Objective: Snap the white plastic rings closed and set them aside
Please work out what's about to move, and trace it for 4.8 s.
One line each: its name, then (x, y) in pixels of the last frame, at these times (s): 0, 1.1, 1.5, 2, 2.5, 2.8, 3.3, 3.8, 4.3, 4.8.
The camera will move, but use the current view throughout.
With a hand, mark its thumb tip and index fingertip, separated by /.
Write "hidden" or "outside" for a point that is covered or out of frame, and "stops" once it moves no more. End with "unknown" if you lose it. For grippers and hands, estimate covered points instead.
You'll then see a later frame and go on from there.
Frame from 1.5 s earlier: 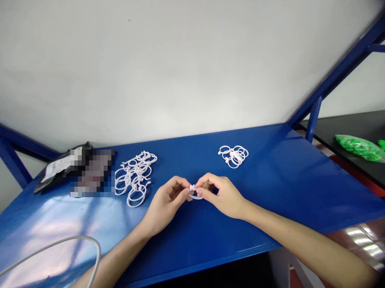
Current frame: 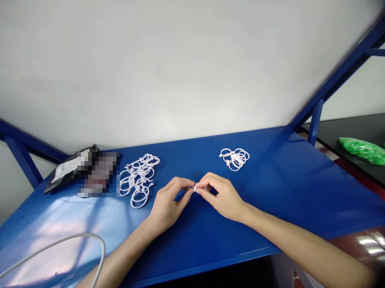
white plastic ring: hidden (191, 183) (202, 190) (193, 189) (194, 193) (195, 195) (196, 195) (196, 190) (237, 157) hidden
white plastic ring: hidden (182, 178) (178, 180) (168, 180) (168, 180) (168, 180) (168, 180) (168, 180) (170, 180) (191, 187)
left hand: (190, 188)/(193, 186) (185, 190)/(191, 190) (179, 188)/(184, 188) (193, 187)/(193, 189) (188, 187)/(189, 187) (192, 190)/(193, 189) (195, 194)/(195, 194) (194, 190)/(196, 189) (174, 181)/(172, 184) (187, 188)/(186, 193)
right hand: (198, 189)/(197, 191) (201, 184)/(199, 181) (206, 182)/(206, 187) (201, 190)/(201, 192) (201, 191)/(196, 189) (198, 191)/(195, 188) (196, 193)/(197, 197) (196, 189)/(197, 192) (236, 152)/(235, 153) (209, 174)/(206, 172)

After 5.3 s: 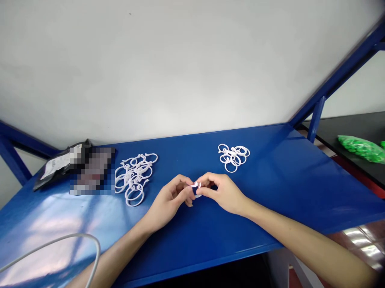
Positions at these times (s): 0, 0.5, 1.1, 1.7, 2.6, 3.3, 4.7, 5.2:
white plastic ring: (194, 187) (195, 192) (196, 193) (227, 156) hidden hidden hidden hidden
white plastic ring: hidden hidden hidden hidden (191, 189) (194, 193) (213, 164) (232, 156)
left hand: (194, 185)/(193, 187) (193, 188)/(192, 190) (194, 193)/(197, 193) (162, 165)/(160, 161) (185, 180)/(187, 184) (193, 187)/(193, 190) (171, 169)/(172, 164) (150, 163)/(150, 163)
right hand: (197, 190)/(194, 188) (196, 189)/(195, 191) (198, 194)/(196, 198) (222, 155)/(221, 156) (195, 191)/(193, 189) (195, 187)/(196, 183) (211, 169)/(209, 171) (227, 152)/(227, 151)

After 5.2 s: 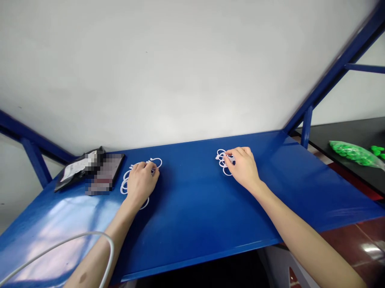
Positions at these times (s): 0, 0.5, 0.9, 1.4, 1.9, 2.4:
white plastic ring: (156, 162) (198, 184) (198, 188) (192, 189) stops
left hand: (156, 167)/(155, 168) (193, 192)/(196, 190) (192, 192)/(190, 197) (193, 189)/(190, 191) (193, 188)/(193, 188) (195, 192)/(196, 192)
right hand: (224, 156)/(224, 156) (199, 185)/(197, 182) (198, 185)/(196, 184) (195, 191)/(197, 188) (197, 186)/(196, 188) (196, 190)/(197, 197)

